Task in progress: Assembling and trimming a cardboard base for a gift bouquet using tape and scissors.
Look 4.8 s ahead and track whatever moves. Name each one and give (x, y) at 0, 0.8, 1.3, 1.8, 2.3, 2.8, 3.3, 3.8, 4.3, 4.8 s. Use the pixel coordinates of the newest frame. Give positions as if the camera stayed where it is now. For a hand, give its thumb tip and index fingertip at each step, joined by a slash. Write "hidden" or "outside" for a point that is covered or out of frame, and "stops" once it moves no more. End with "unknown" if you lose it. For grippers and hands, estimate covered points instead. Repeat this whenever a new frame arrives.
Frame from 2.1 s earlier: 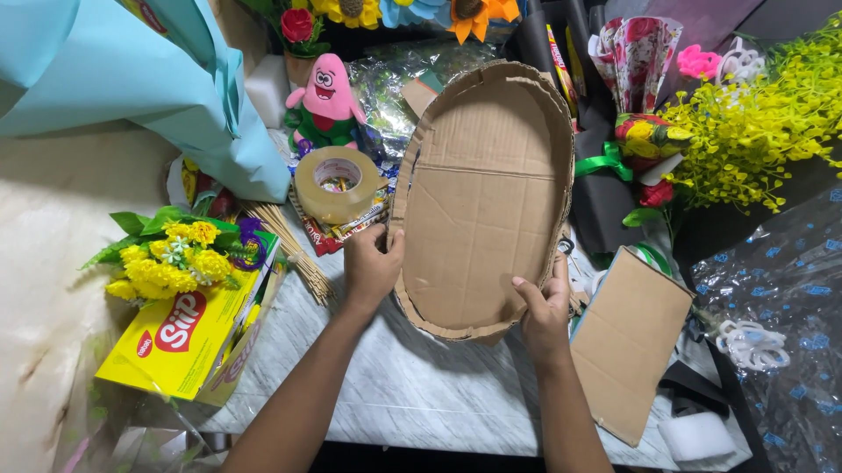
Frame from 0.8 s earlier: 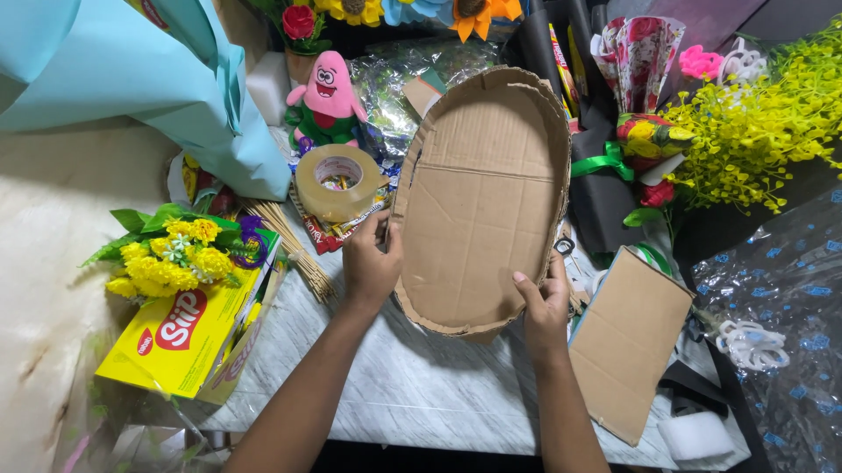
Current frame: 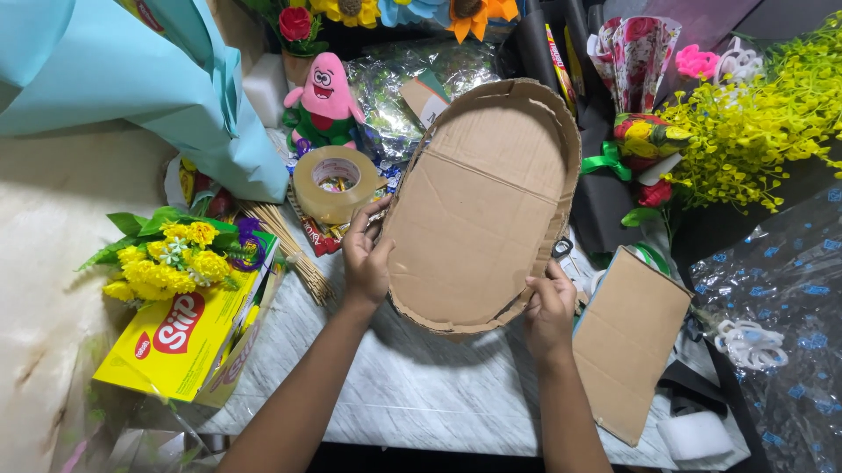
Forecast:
oval cardboard tray with blue printed underside: (479, 206) (481, 199) (485, 195) (481, 215) (484, 222) (485, 225) (487, 221) (488, 225) (481, 239) (498, 202)
left hand: (391, 245)/(390, 199) (395, 249)/(390, 201) (386, 231)/(381, 190) (375, 218)/(381, 204) (356, 211)/(366, 181) (453, 307)/(450, 244) (447, 270)/(465, 249) (439, 275)/(451, 245) (446, 294)/(470, 270) (428, 267)/(419, 230)
right hand: (527, 276)/(526, 248) (541, 260)/(543, 249) (547, 257)/(544, 238) (539, 265)/(540, 243) (530, 261)/(543, 244) (510, 262)/(537, 247) (542, 252)/(546, 232) (561, 260)/(561, 238) (537, 259)/(563, 235) (555, 266)/(575, 238)

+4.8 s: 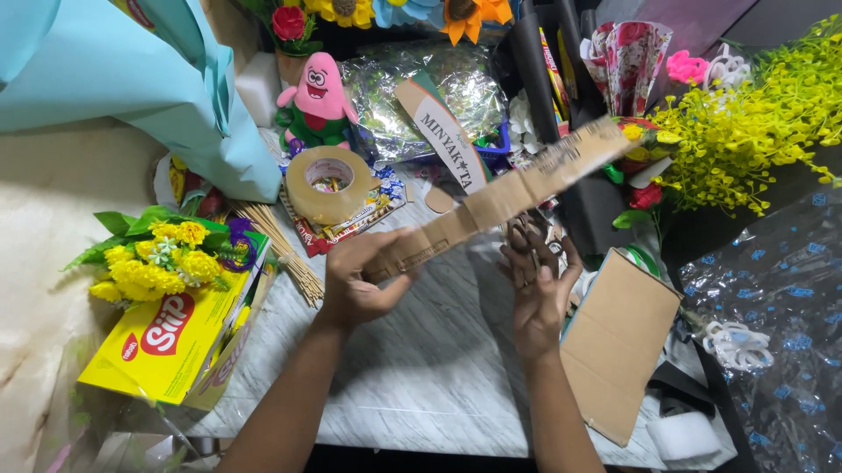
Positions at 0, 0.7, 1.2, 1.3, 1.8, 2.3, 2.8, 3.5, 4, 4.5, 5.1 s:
oval cardboard tray with blue printed underside: (489, 204) (465, 169) (445, 190) (442, 190) (434, 177) (439, 185) (435, 187) (436, 184) (435, 183) (443, 171) (442, 185)
roll of clear packing tape: (328, 183) (328, 183) (328, 183) (328, 183) (328, 183) (328, 183) (328, 183) (321, 182) (321, 183) (331, 194) (360, 208)
left hand: (419, 268)/(411, 231) (387, 220)/(381, 206) (395, 222)/(386, 203) (394, 218)/(383, 204) (405, 225)/(390, 212) (416, 237)/(411, 231) (419, 243)/(414, 238) (337, 224)/(334, 170) (348, 228)/(336, 196) (363, 213)/(337, 187) (382, 226)/(348, 201)
right hand: (546, 268)/(565, 240) (500, 269)/(518, 229) (513, 239)/(521, 219) (517, 226)/(520, 215) (502, 240)/(528, 213) (497, 239)/(536, 213) (429, 283)/(444, 236) (445, 271)/(448, 239) (448, 274)/(452, 235) (462, 253)/(464, 227) (432, 274)/(449, 229)

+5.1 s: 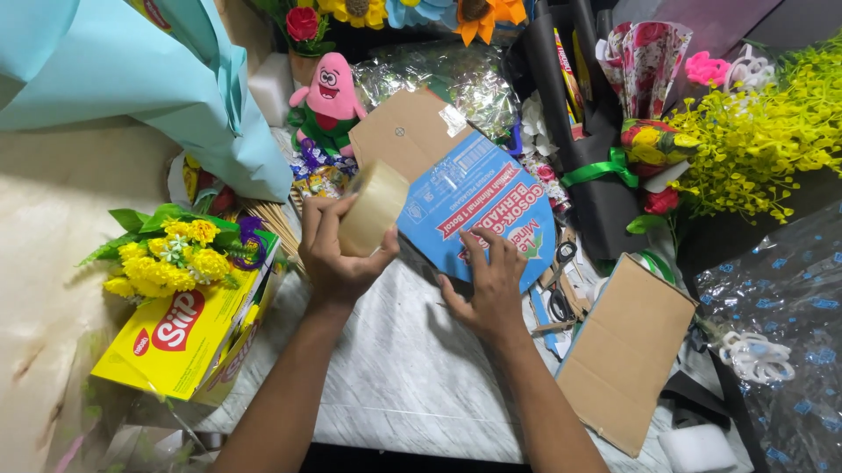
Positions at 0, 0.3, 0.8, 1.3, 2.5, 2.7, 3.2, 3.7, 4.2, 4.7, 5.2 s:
roll of clear packing tape: (370, 210) (443, 256) (474, 272) (465, 282) (442, 267) (429, 258) (442, 265) (432, 280) (430, 284) (413, 307) (408, 306)
left hand: (391, 229)/(358, 203) (439, 281)/(423, 253) (440, 287)/(445, 239) (475, 302)/(464, 250) (424, 255)/(423, 227) (377, 232)/(397, 216) (402, 245)/(410, 227) (445, 299)/(435, 264) (455, 302)/(432, 268) (440, 316)/(435, 274) (427, 309)/(440, 267)
right hand: (441, 278)/(459, 233) (451, 284)/(497, 222) (485, 272)/(530, 255) (455, 290)/(495, 266) (450, 294)/(498, 249) (446, 298)/(489, 249) (456, 297)/(495, 251) (441, 301)/(457, 261) (460, 274)/(465, 267) (452, 281)/(452, 282) (461, 275)/(458, 278)

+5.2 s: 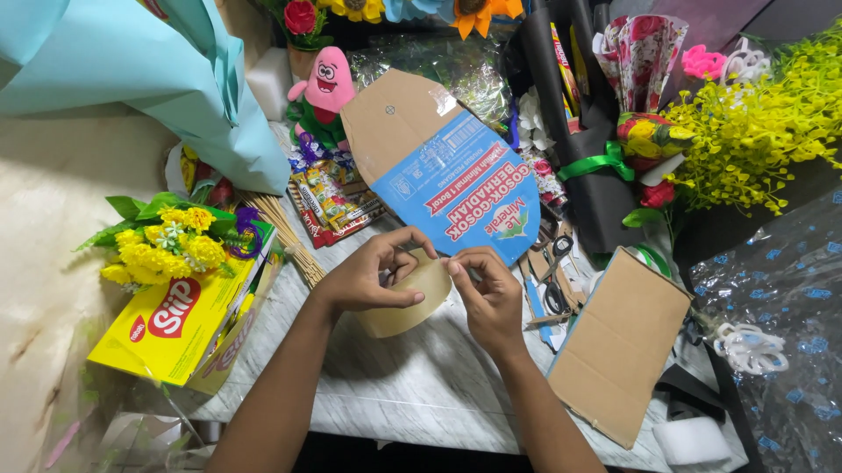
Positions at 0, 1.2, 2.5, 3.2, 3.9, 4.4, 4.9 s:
roll of clear packing tape: (401, 294) (398, 293) (410, 327) (398, 329) (409, 336) stops
left hand: (421, 297)/(434, 256) (399, 291)/(434, 263) (441, 288)/(456, 286) (423, 293)/(446, 280) (434, 310)/(447, 277) (433, 312)/(460, 279) (434, 307)/(459, 273)
right hand: (454, 263)/(452, 267) (475, 256)/(467, 261) (474, 271)/(468, 279) (473, 274)/(464, 283) (480, 275)/(478, 275) (487, 285)/(486, 286) (469, 277)/(476, 264)

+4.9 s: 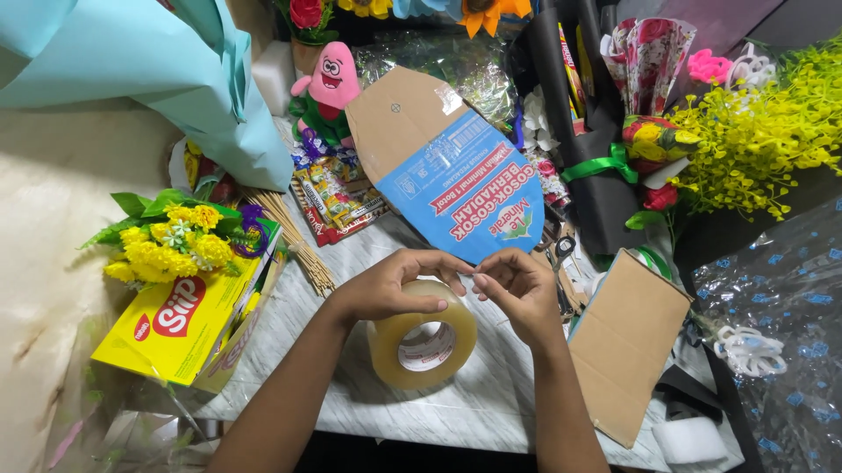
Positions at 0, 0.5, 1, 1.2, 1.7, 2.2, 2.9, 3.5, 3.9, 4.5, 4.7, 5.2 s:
roll of clear packing tape: (422, 335) (429, 334) (444, 329) (425, 313) (421, 298) stops
left hand: (446, 308)/(470, 274) (447, 315)/(453, 256) (443, 343)/(448, 261) (443, 351)/(463, 252) (430, 330)/(456, 252) (433, 321)/(456, 261) (440, 312)/(457, 252) (442, 310)/(455, 255) (432, 322)/(451, 240) (437, 316)/(463, 258) (433, 308)/(456, 257) (436, 309)/(457, 259)
right hand: (478, 278)/(485, 265) (477, 274)/(491, 263) (491, 267)/(504, 262) (487, 265)/(504, 260) (487, 262)/(510, 267) (492, 265)/(523, 272) (462, 272)/(556, 230) (467, 264)/(476, 246) (484, 263)/(480, 268) (486, 266)/(478, 274) (490, 268)/(481, 275) (494, 271)/(485, 277)

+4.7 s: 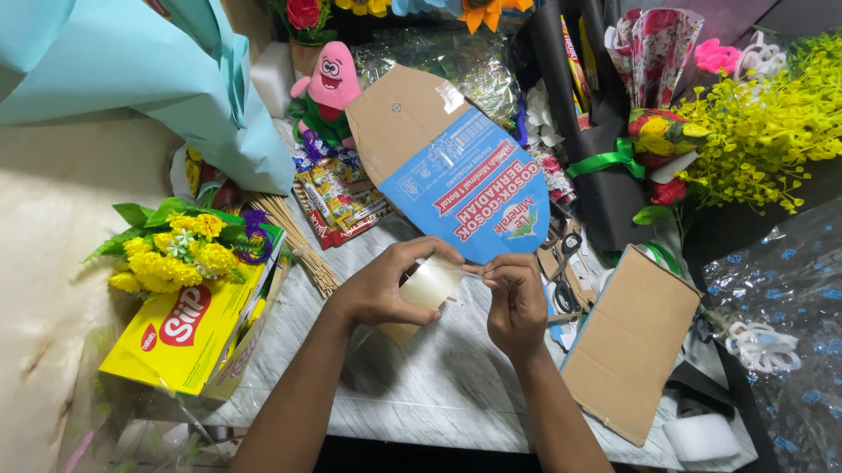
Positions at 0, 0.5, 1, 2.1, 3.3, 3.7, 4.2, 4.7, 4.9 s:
roll of clear packing tape: (421, 296) (423, 298) (427, 298) (427, 297) (424, 298) (420, 309) stops
left hand: (438, 313)/(460, 261) (440, 315)/(461, 263) (448, 317)/(463, 266) (451, 303)/(457, 257) (462, 299)/(459, 262) (448, 288)/(444, 254) (457, 255)/(462, 242) (453, 237)/(456, 231) (447, 237)/(453, 235)
right hand: (495, 271)/(486, 278) (499, 275)/(490, 280) (502, 275)/(494, 279) (504, 283)/(497, 288) (494, 251)/(503, 240) (476, 242)/(494, 216) (454, 240)/(471, 223) (404, 341)/(417, 313) (404, 325)/(415, 314)

